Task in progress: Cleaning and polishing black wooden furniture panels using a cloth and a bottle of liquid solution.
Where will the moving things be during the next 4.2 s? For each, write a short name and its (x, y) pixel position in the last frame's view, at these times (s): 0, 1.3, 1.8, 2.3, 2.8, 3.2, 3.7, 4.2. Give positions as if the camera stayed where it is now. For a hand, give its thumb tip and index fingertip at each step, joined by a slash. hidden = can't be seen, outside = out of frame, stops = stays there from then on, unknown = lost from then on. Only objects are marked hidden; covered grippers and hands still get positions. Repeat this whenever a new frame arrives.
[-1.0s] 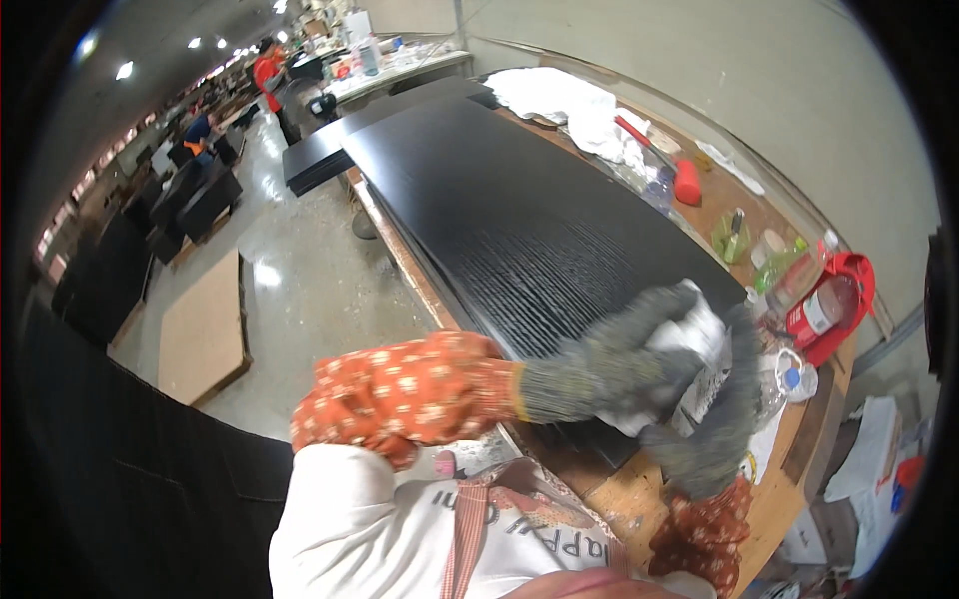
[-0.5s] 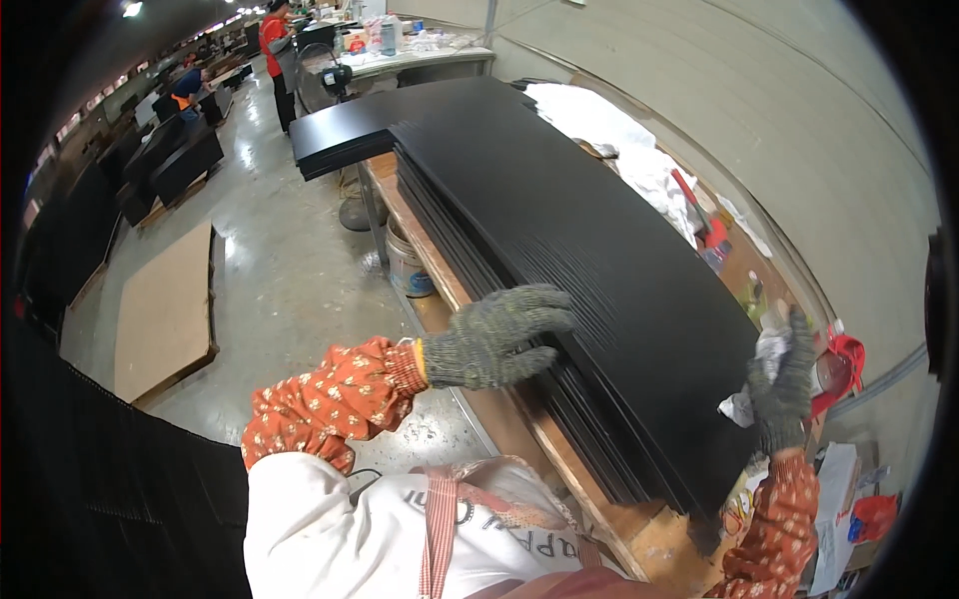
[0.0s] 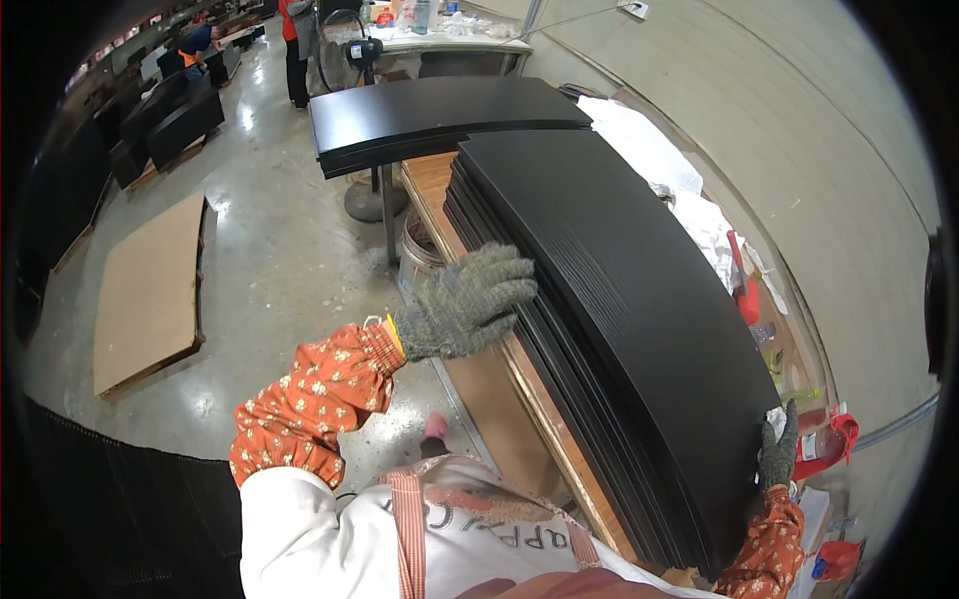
crumpled white cloth: (775, 424) (675, 444) (696, 405) (696, 403) (696, 402) (695, 401) (695, 402) (695, 378)
left hand: (511, 318)/(531, 287) (533, 271)/(544, 262) (560, 286)/(547, 269) (565, 288)/(553, 276) (559, 281)/(549, 264) (557, 280)/(558, 261) (568, 294)/(574, 274) (513, 258)/(558, 234)
right hand: (768, 426)/(790, 403) (658, 451)/(707, 432) (680, 403)/(722, 401) unknown

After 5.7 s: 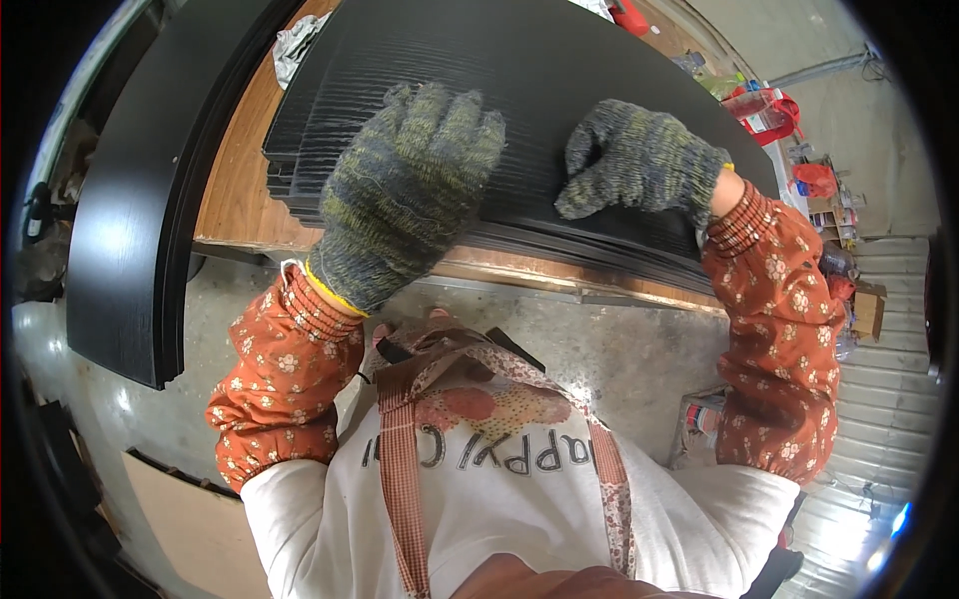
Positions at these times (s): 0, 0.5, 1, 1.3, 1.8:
crumpled white cloth: hidden (702, 232) (578, 168) (629, 210) (463, 223)
right hand: (565, 206)/(581, 171) (585, 208)/(602, 178) (563, 191)/(589, 131) (620, 239)/(632, 179) (477, 248)/(469, 182)

